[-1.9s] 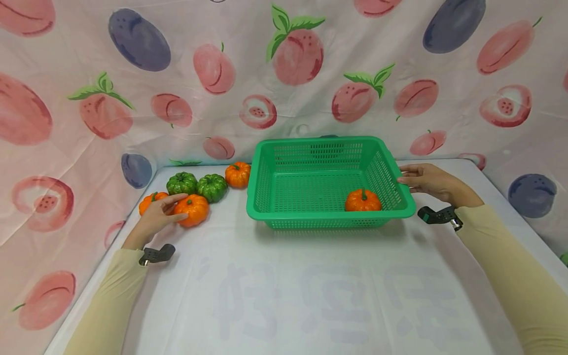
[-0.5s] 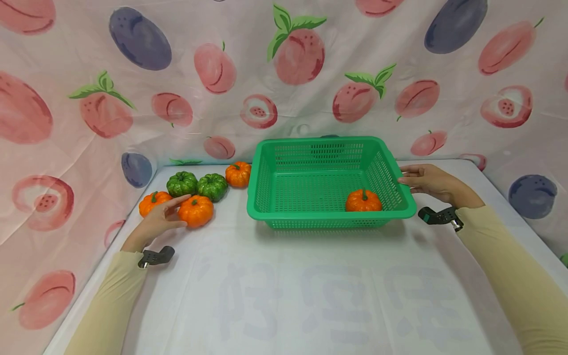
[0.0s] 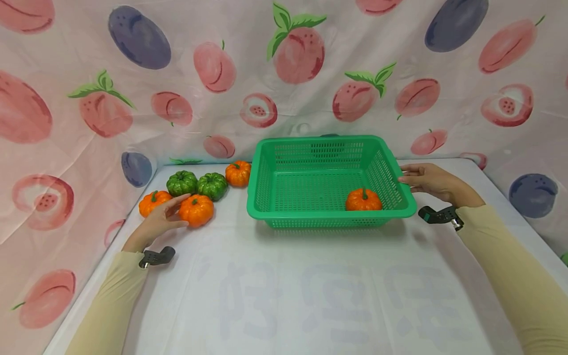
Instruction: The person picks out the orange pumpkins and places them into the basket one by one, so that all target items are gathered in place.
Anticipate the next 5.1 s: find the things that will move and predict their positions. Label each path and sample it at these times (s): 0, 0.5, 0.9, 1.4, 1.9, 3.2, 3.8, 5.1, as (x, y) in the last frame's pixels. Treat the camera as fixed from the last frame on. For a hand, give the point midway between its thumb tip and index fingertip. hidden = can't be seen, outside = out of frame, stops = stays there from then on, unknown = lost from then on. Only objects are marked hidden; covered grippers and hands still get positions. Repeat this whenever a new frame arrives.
left hand: (193, 209) (194, 210) (194, 210) (197, 210) (198, 210) stops

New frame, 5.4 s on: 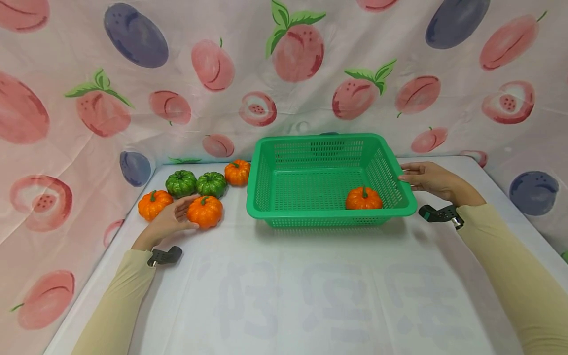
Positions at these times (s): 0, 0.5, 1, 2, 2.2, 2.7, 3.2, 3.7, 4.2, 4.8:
orange pumpkin: (205, 212) (205, 211) (202, 207) (198, 187) (198, 182) (202, 171) (208, 161) (223, 152) (243, 148) (270, 146)
left hand: (202, 211) (202, 209) (198, 204) (195, 185) (196, 181) (199, 170) (205, 160) (221, 150) (239, 146) (267, 144)

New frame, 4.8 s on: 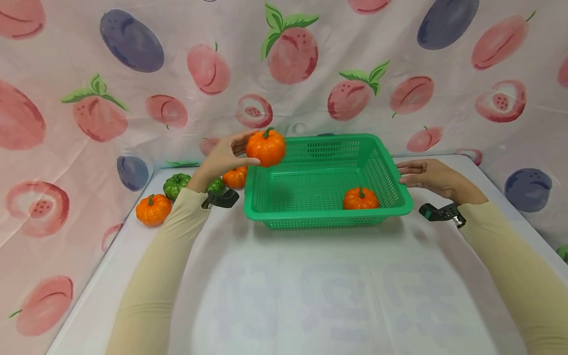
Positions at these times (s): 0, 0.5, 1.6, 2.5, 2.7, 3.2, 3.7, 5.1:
orange pumpkin: (266, 148) (291, 144) (327, 143) (344, 148) (347, 150) (350, 153) (353, 158) (353, 170)
left hand: (263, 146) (287, 142) (321, 140) (340, 145) (344, 147) (347, 150) (351, 155) (352, 166)

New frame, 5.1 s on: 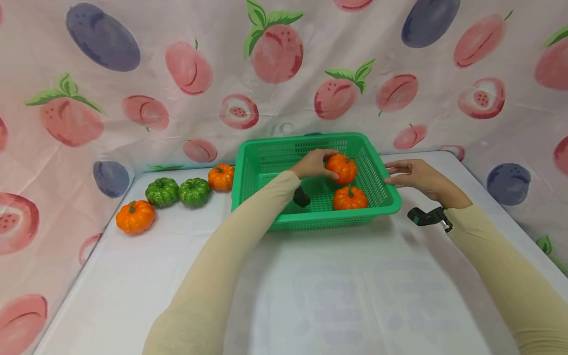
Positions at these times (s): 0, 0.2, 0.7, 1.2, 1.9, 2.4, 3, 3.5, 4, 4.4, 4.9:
left hand: (340, 165) (341, 166) (342, 171) (340, 171) (337, 173) (335, 172) (332, 171) (332, 166) (330, 154) (329, 147) (330, 137)

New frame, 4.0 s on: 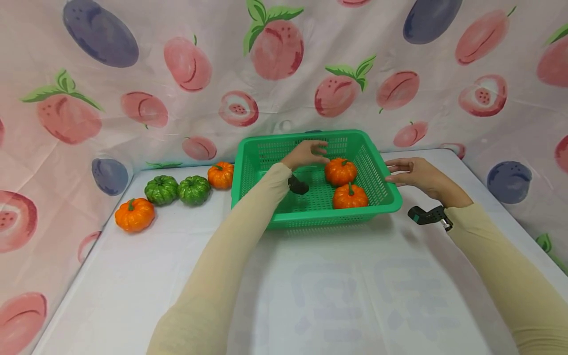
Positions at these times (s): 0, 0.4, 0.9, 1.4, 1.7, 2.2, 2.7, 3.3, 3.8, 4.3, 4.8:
left hand: (330, 152) (329, 145) (331, 135) (323, 126) (315, 121) (305, 116) (284, 115) (252, 119) (234, 128) (225, 143) (221, 155)

